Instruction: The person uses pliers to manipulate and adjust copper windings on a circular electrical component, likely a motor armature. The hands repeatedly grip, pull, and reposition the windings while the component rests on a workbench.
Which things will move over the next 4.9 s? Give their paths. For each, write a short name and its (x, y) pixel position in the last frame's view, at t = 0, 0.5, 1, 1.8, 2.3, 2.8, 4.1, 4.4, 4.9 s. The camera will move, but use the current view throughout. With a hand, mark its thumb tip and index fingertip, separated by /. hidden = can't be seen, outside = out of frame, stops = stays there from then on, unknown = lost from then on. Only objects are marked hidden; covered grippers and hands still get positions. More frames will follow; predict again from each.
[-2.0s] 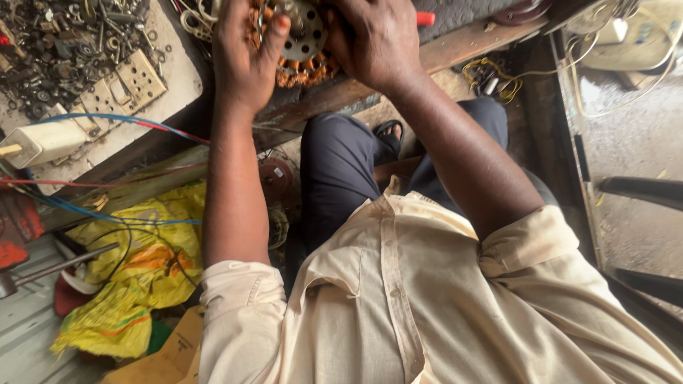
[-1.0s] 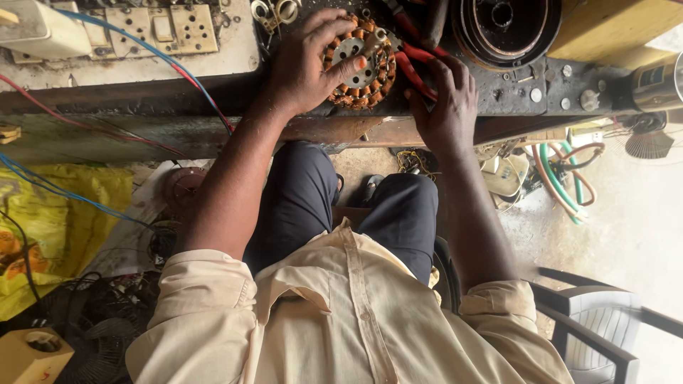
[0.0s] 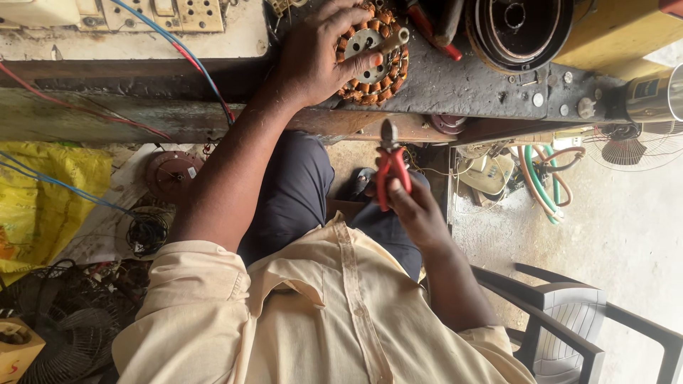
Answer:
round copper-wound motor armature: (366, 57) (365, 57) (361, 58) (298, 64) (339, 65) (375, 66) (378, 57) (364, 59) (368, 62)
red-handled cutting pliers: (391, 162) (377, 152) (379, 146) (341, 145) (374, 138) (379, 141) (376, 141) (375, 140) (367, 143)
left hand: (379, 61)/(366, 14) (376, 68)/(368, 19) (374, 69)/(366, 18) (306, 68)/(288, 30) unknown
right hand: (394, 185)/(382, 172) (380, 172)/(371, 156) (392, 166)/(378, 147) (348, 154)/(337, 164) (368, 161)/(355, 149) (368, 165)/(362, 147) (368, 156)/(357, 146) (366, 158)/(358, 159) (357, 166)/(351, 158)

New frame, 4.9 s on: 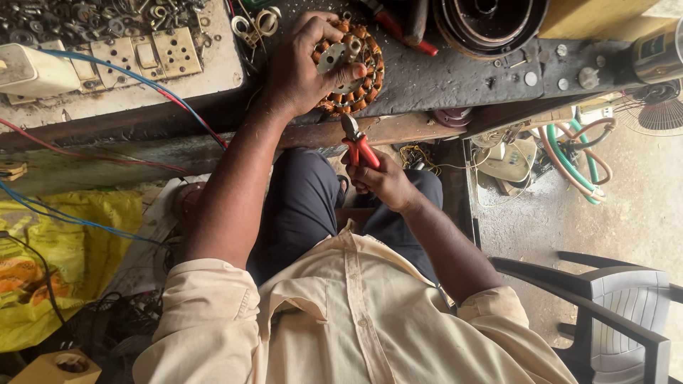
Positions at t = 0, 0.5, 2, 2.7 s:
round copper-wound motor armature: (341, 66) (347, 68) (349, 77) (352, 78)
left hand: (365, 76)/(336, 39) (370, 83)/(344, 38) (373, 41)/(332, 72) (374, 34)/(330, 71)
right hand: (350, 170)/(345, 163) (346, 168)/(341, 156) (359, 176)/(355, 167) (350, 162)/(351, 143)

